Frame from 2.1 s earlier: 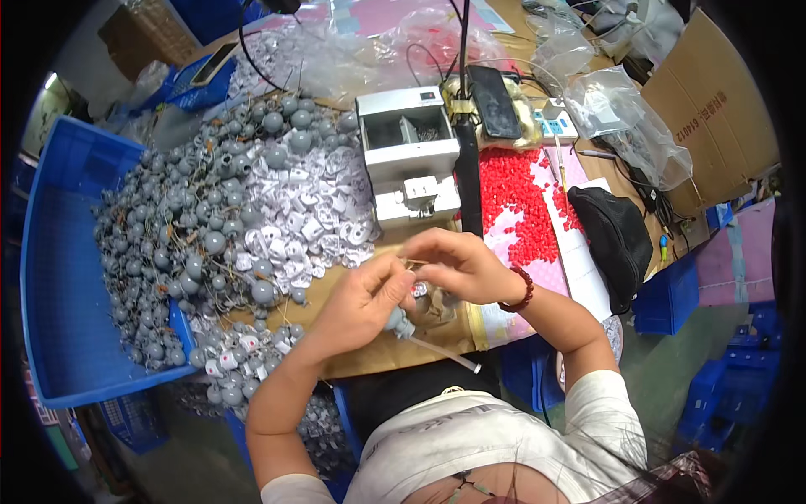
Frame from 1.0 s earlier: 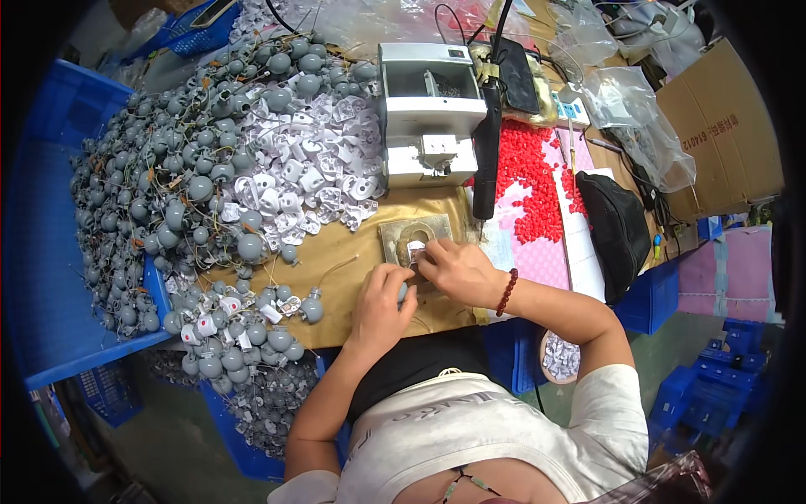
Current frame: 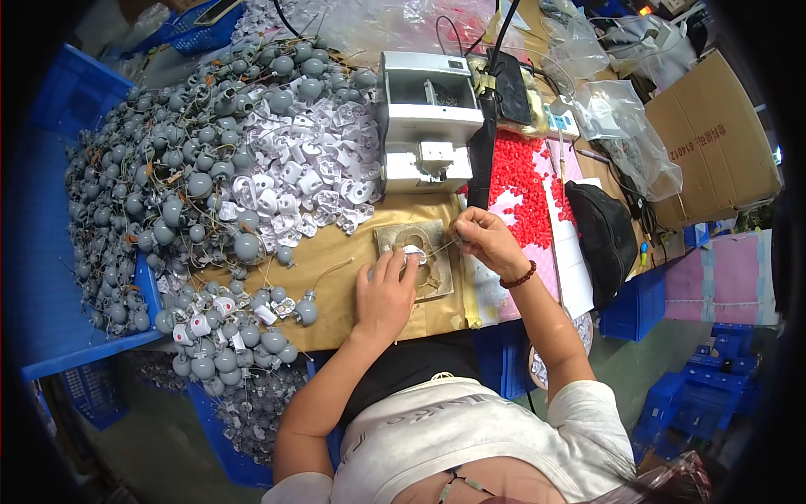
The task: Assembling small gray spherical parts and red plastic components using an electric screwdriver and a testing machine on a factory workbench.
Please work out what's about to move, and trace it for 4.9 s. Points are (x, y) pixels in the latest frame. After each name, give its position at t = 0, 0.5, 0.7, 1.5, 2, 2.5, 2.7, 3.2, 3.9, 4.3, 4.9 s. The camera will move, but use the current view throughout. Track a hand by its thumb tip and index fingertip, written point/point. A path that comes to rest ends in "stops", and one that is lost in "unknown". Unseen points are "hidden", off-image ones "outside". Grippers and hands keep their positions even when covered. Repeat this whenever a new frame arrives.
black electric screwdriver: (482, 154) (482, 154) (482, 154) (482, 154) (481, 153) (531, 104) (465, 73) (459, 180) (446, 237) (467, 202) (480, 161)
gray ball pair on cord: (441, 248) (440, 223) (439, 230) (412, 248) (416, 243) (415, 243) (414, 243) hidden hidden hidden (417, 252)
left hand: (408, 285)/(413, 259) (409, 282)/(413, 260) (407, 282)/(411, 261) (405, 278)/(409, 266) (412, 265)/(411, 244) (411, 264)/(408, 244) (411, 265)/(409, 244) (411, 265)/(405, 248) (414, 268)/(405, 250) (412, 264)/(404, 244) (412, 268)/(410, 250)
right hand: (457, 228)/(457, 227) (445, 233)/(438, 225) (452, 230)/(445, 224) (418, 259)/(411, 232) (469, 164)/(487, 144) (468, 115)/(496, 80) (426, 95)/(444, 73) (414, 215)/(426, 158) (410, 263)/(402, 229) (424, 240)/(423, 207) (424, 240)/(424, 234)

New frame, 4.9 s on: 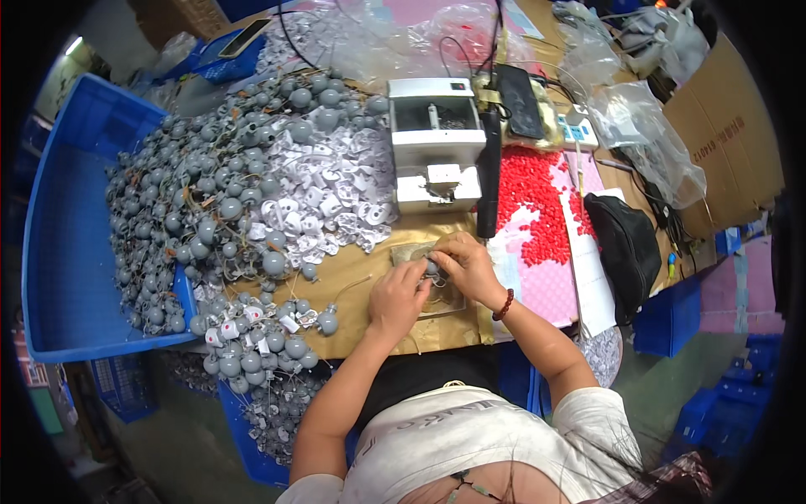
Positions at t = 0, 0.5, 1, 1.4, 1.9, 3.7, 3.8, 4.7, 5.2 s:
gray ball pair on cord: (431, 268) (321, 318) hidden hidden hidden hidden hidden hidden hidden
white plastic housing: (431, 278) (337, 322) hidden hidden hidden hidden hidden hidden hidden
bunch of gray and white assemblies: (258, 340) (258, 340) (264, 335) (260, 337) (253, 342) (256, 413) stops
gray ball and white housing assembly: hidden hidden hidden (203, 292) (203, 292) (203, 292) (203, 292) (201, 341) (233, 369)
left hand: (426, 283)/(424, 266) (328, 333)/(310, 308) (210, 335)/(190, 323) (283, 404)/(264, 406) (360, 407)/(354, 395) (228, 355)/(218, 344) (220, 321)/(207, 309) (201, 348)/(193, 336) (232, 381)/(220, 373)
right hand: (437, 257)/(438, 251) (388, 271)/(383, 254) (320, 344)/(307, 300) (324, 341)/(313, 300) (323, 340)/(312, 300) (324, 392)/(297, 390) (324, 400)/(302, 396) (352, 396)/(339, 387) (361, 393)/(348, 383)

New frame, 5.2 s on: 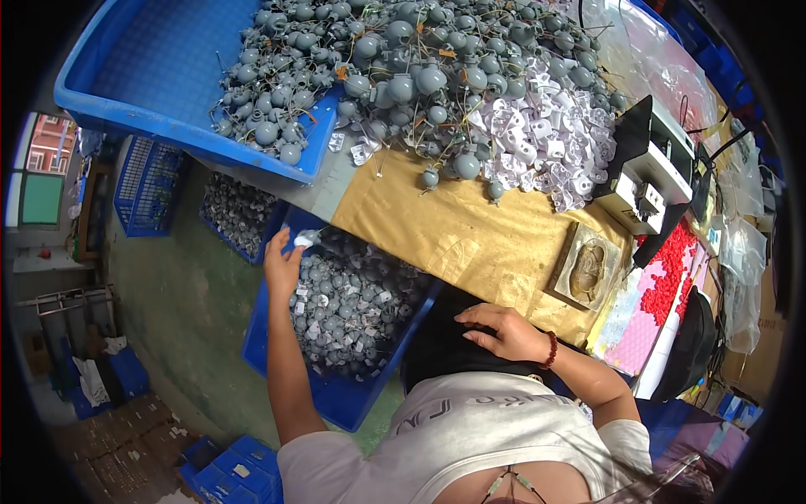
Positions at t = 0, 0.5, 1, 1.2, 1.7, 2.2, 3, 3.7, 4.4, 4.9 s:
white plastic housing: hidden hidden hidden hidden hidden hidden (524, 181) (526, 257) (588, 266) (587, 262)
left hand: (299, 249)/(289, 234) (410, 278)/(402, 261) (407, 290)/(404, 281) (398, 288)/(399, 280) (409, 271)/(417, 265) (398, 305)/(403, 297) (527, 209)/(539, 186) (518, 275)/(536, 260) (580, 273)/(591, 257) (501, 105)/(509, 87)
right hand: (470, 340)/(461, 323) (490, 351)/(483, 332) (507, 349)/(501, 331) (508, 349)/(502, 329) (508, 350)/(501, 332) (512, 347)/(506, 329) (601, 329)/(605, 312) (645, 289)/(645, 287) (608, 288)/(618, 288) (584, 277)/(589, 269)

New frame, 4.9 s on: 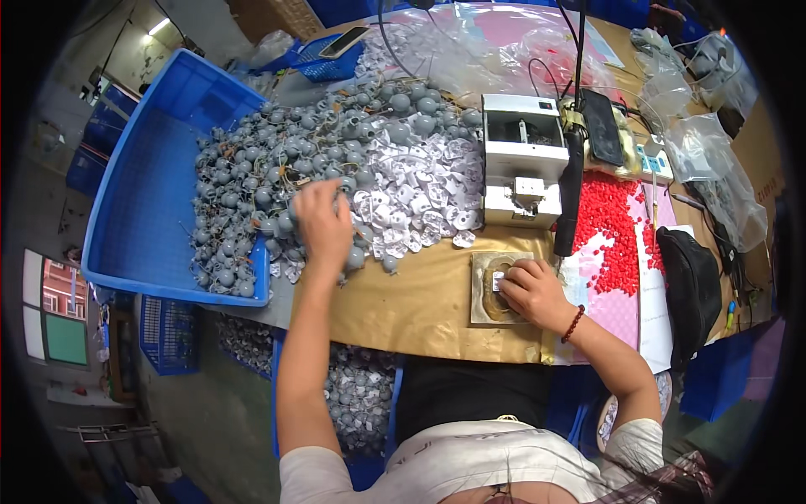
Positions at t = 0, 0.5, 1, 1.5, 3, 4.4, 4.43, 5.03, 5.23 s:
black electric screwdriver: (569, 192) (569, 192) (569, 192) (569, 192) (569, 192) (580, 180) (591, 174) (543, 122) (544, 164)
gray ball pair on cord: hidden (333, 126) (464, 234) (461, 301) (530, 265) (503, 261) (504, 260) (503, 262) (505, 269)
left hand: (347, 201)/(344, 185) (329, 102)/(330, 106) (478, 293)/(471, 255) (480, 315)/(477, 298) (489, 305)/(499, 286) (500, 289)/(504, 266) stops
right hand: (507, 296)/(505, 286) (521, 278)/(520, 256) (481, 244)/(463, 216) (512, 291)/(502, 278) (540, 275)/(544, 258) (566, 198)/(589, 178) (570, 198)/(599, 175) (510, 138)/(523, 125) (507, 195)/(521, 165)

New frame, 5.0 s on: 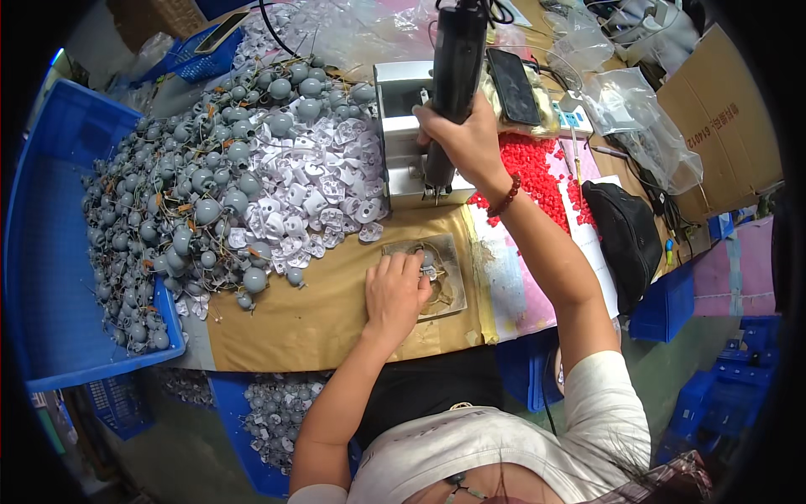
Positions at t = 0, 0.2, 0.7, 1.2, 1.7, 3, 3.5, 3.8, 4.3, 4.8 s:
black electric screwdriver: (453, 88) (458, 137) (459, 190) (478, 243) (489, 171) (488, 161) stops
white plastic housing: (428, 272) hidden hidden hidden hidden (387, 287) (229, 332) stops
gray ball pair on cord: (426, 260) (429, 267) (427, 268) (424, 268) (422, 268) (364, 296) (210, 348) stops
white plastic housing: hidden hidden hidden hidden hidden hidden hidden (205, 295) (195, 302) (145, 302)
left hand: (423, 280)/(420, 258) (424, 281)/(420, 258) (424, 281)/(417, 265) (424, 282)/(417, 266) (422, 280)/(416, 259) (382, 295)/(371, 272) (218, 325)/(210, 313) (212, 295)/(197, 288) (206, 304)/(197, 298) (150, 300)/(145, 294)
right hand: (414, 112)/(429, 94) (418, 181)/(431, 142) (413, 238)/(423, 173) (422, 272)/(428, 236) (436, 218)/(453, 181) (453, 216)/(440, 216) (552, 206)/(550, 196) stops

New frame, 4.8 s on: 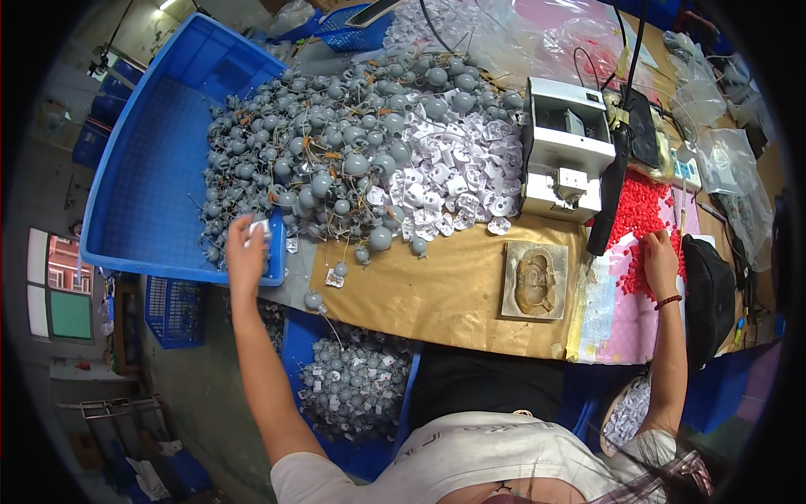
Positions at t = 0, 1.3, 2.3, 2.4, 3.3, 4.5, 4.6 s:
white plastic housing: (258, 229) (531, 273) stops
gray ball pair on cord: hidden hidden (408, 87) (471, 139) (505, 318) (562, 279) (562, 278)
left hand: (264, 229)/(260, 223) (513, 272)/(511, 250) (371, 94)/(373, 87) (425, 122)/(434, 118) (519, 326)/(519, 311) (515, 299)/(531, 276) (515, 298)/(531, 276)
right hand: (650, 245)/(649, 240) (533, 286)/(534, 277) (580, 256)/(590, 229) (605, 242)/(618, 215) (549, 289)/(545, 280) (577, 293)/(579, 273) (577, 290)/(580, 271)

